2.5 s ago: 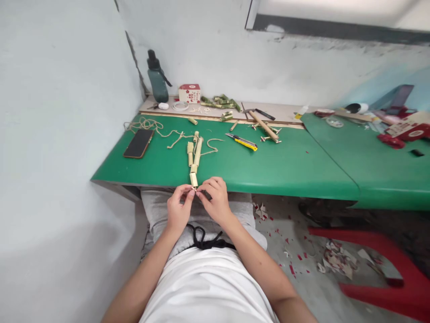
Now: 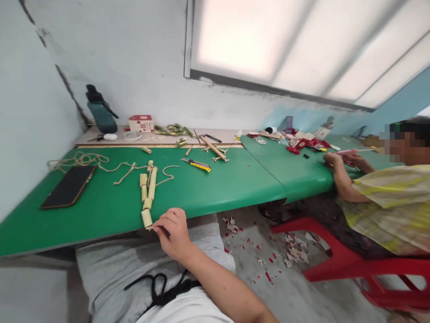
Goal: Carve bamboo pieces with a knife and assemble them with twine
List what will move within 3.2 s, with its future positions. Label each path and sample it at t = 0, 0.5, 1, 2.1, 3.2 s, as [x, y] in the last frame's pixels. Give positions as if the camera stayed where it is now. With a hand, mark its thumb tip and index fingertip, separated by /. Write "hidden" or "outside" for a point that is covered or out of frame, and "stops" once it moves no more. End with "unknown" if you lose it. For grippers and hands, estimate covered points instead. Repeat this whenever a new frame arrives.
bamboo figure strung with twine: [148, 196] [146, 194] [148, 189] [148, 181] [147, 178]
right hand: [154, 226]/[152, 228] [154, 226]/[152, 229] [164, 206]/[161, 209] [161, 201]/[160, 204] [163, 196]/[160, 199]

